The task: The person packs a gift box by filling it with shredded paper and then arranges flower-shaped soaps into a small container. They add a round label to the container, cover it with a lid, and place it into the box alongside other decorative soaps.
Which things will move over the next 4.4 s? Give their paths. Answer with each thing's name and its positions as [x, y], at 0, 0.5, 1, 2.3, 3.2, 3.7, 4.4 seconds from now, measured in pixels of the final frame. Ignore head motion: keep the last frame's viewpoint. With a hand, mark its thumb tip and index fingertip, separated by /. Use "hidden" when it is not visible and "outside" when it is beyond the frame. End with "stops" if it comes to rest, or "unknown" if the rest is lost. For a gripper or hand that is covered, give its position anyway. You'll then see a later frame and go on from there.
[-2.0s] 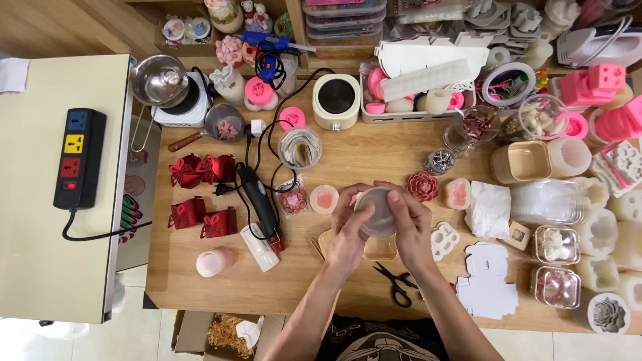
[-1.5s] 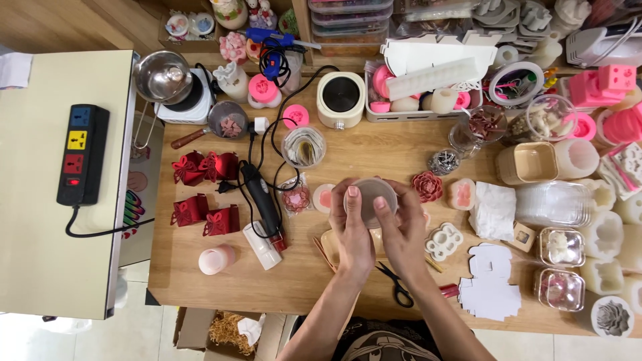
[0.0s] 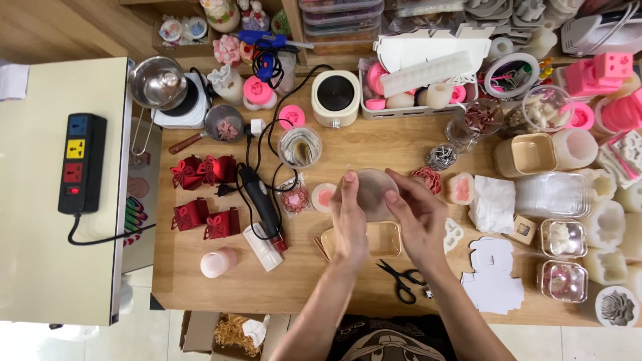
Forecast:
small round clear plastic container: [372, 195] [392, 144] [402, 127] stops
cardboard box of colorful flower soaps: hidden hidden hidden hidden hidden [170, 350] [195, 330]
left hand: [348, 174]/[366, 176] [388, 130]/[379, 136] [409, 158]/[413, 149] [277, 292]/[270, 279] outside outside [203, 353]/[215, 351]
right hand: [388, 195]/[389, 173] [469, 233]/[461, 224] [471, 218]/[465, 210] [489, 322]/[490, 316] [535, 282]/[535, 279] [440, 268]/[436, 257] [263, 350]/[266, 336]

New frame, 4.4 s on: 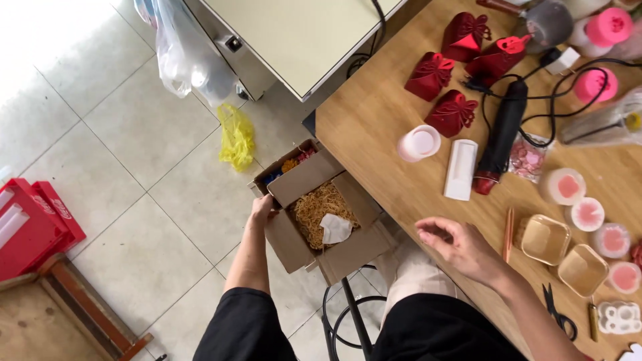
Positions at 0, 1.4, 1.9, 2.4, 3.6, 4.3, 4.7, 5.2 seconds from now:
cardboard box of colorful flower soaps: [288, 168] [210, 221] [411, 261] [436, 230] [441, 208] [464, 162] [445, 160] [445, 160]
white tissue sheet: [335, 229] [335, 229] [335, 229] [335, 229] [335, 229] [335, 229] [335, 229] [332, 216]
pale pink cylindrical cup: [419, 143] [419, 143] [419, 143] [419, 143] [386, 115] [386, 97] stops
left hand: [275, 191]/[280, 198] [164, 246]/[180, 247] [352, 258]/[356, 262] [378, 245]/[386, 248] [383, 131]/[377, 100] [375, 104]/[363, 98] [302, 189]/[302, 184] [326, 228]/[328, 225]
right hand: [423, 236]/[418, 228] [484, 268]/[485, 260] [495, 255]/[500, 237] [518, 262]/[519, 239] [463, 233]/[443, 228] [469, 189]/[452, 184] [461, 239]/[459, 240] [438, 254]/[430, 256]

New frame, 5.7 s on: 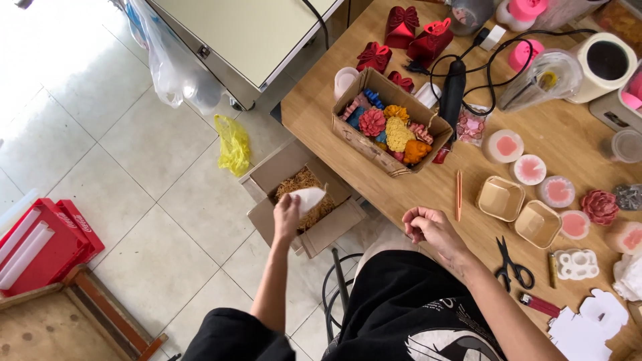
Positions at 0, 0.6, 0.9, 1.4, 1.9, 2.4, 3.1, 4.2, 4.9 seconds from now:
white tissue sheet: [307, 200] [358, 202] [361, 200] [384, 201] [380, 198] [258, 44] [260, 25] stops
left hand: [298, 196]/[301, 194] [344, 201]/[341, 200] [355, 195]/[350, 188] [362, 189]/[380, 190] [367, 190]/[369, 188] [252, 47]/[237, 46] [307, 208]/[305, 202] [296, 189]/[286, 186] [307, 212]/[290, 176]
right hand: [413, 222]/[406, 223] [370, 197]/[373, 192] [382, 195]/[386, 182] [402, 217]/[392, 206] [400, 204]/[395, 199] [390, 173]/[384, 172] [403, 158]/[405, 179] [364, 208]/[368, 216] [313, 187]/[306, 183]

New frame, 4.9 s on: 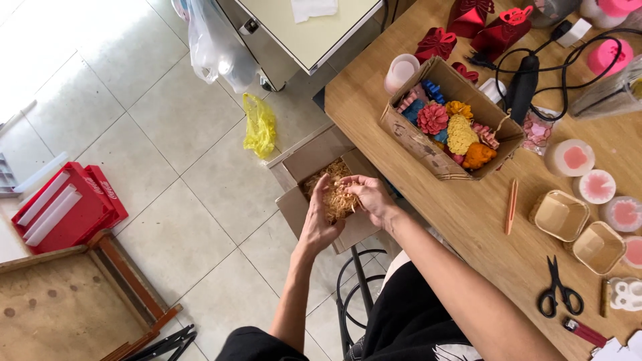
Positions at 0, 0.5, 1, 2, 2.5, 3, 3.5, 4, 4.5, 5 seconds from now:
cardboard box of colorful flower soaps: [452, 122] [452, 122] [452, 122] [452, 122] [452, 122] [452, 122] [452, 122] [468, 149] [475, 144] [469, 144]
open cardboard box of shredded paper: [329, 194] [329, 194] [329, 194] [329, 194] [329, 194] [335, 192] [299, 233] [325, 182] [365, 135] [362, 136]
handful of shredded paper: [339, 196] [387, 193] [485, 213] [540, 216] stops
left hand: [344, 214]/[328, 176] [322, 199]/[314, 190] [360, 210]/[343, 173] [468, 245]/[463, 231] [313, 209]/[316, 202] [311, 199]/[284, 192] [265, 238]/[256, 223] [278, 197]/[266, 177] [306, 147]/[295, 124] [306, 136]/[302, 120]
right hand: [348, 186]/[340, 181] [389, 180]/[375, 180] [492, 194]/[476, 188] [533, 204]/[538, 199] [480, 203]/[477, 200] [441, 203]/[441, 201] [496, 151]/[513, 151] [503, 182]/[513, 166] [497, 176]/[510, 163] [490, 176]/[501, 170]

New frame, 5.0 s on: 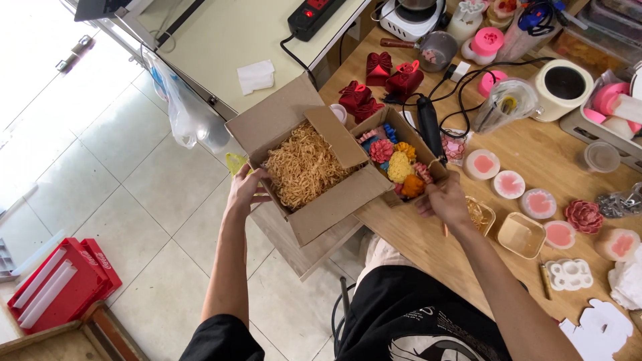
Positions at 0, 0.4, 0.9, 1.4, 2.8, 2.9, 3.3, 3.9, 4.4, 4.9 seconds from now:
cardboard box of colorful flower soaps: [396, 158] [395, 176] [389, 186] stops
open cardboard box of shredded paper: [306, 165] [297, 169] [321, 159] stops
square kraft paper tray: [478, 217] [478, 217] [478, 217] [478, 217] [478, 217] [478, 217] [478, 217] [479, 239] [517, 274] [511, 286]
handful of shredded paper: hidden hidden hidden hidden [533, 151] [519, 184] [455, 210] hidden hidden hidden
pair of thin orange sticks: [447, 206] [447, 206] [447, 206] [447, 206] [447, 206] [447, 206] [447, 206] [430, 214] [409, 207] [409, 207]
left hand: [266, 173]/[263, 160] [263, 194]/[253, 189] [289, 186]/[241, 181] [323, 131]/[320, 123] [304, 162]/[295, 121] [322, 163]/[308, 127] [426, 251]/[430, 240] [467, 232]/[446, 196] [490, 267]/[505, 233] [490, 279]/[501, 243]
right hand: [430, 184]/[440, 177] [424, 208]/[433, 207] [413, 217]/[419, 218] [383, 179]/[384, 180] [548, 139]/[544, 135] [525, 173]/[524, 167] [464, 208]/[466, 207] [495, 233]/[487, 221] [518, 275]/[542, 238] [516, 287]/[514, 271]

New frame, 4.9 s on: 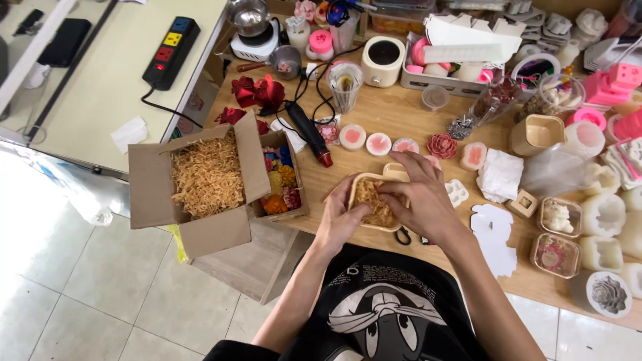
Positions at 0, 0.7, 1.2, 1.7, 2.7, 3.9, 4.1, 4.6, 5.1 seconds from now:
open cardboard box of shredded paper: [207, 178] [207, 178] [207, 178] [207, 178] [207, 178] [207, 178] [193, 172] [200, 171] [206, 174]
square kraft paper tray: [377, 203] [384, 189] [401, 188] [406, 184] [374, 188] [346, 196] stops
pink flower-shaped soap: hidden hidden hidden hidden hidden hidden [249, 162] [251, 161] [336, 141]
left hand: [368, 206]/[367, 177] [375, 192]/[375, 164] [394, 191]/[392, 163] [386, 169]/[391, 160] [355, 177]/[360, 171] [265, 193]/[238, 174] [249, 192]/[234, 178] [243, 189]/[235, 181] [337, 212]/[333, 204]
right hand: [387, 204]/[381, 192] [420, 185]/[412, 168] [407, 177]/[419, 148] [404, 195]/[403, 183] [414, 195]/[414, 182] [307, 169]/[296, 162] [286, 174]/[283, 163] [264, 174]/[271, 154] [353, 146]/[357, 139]

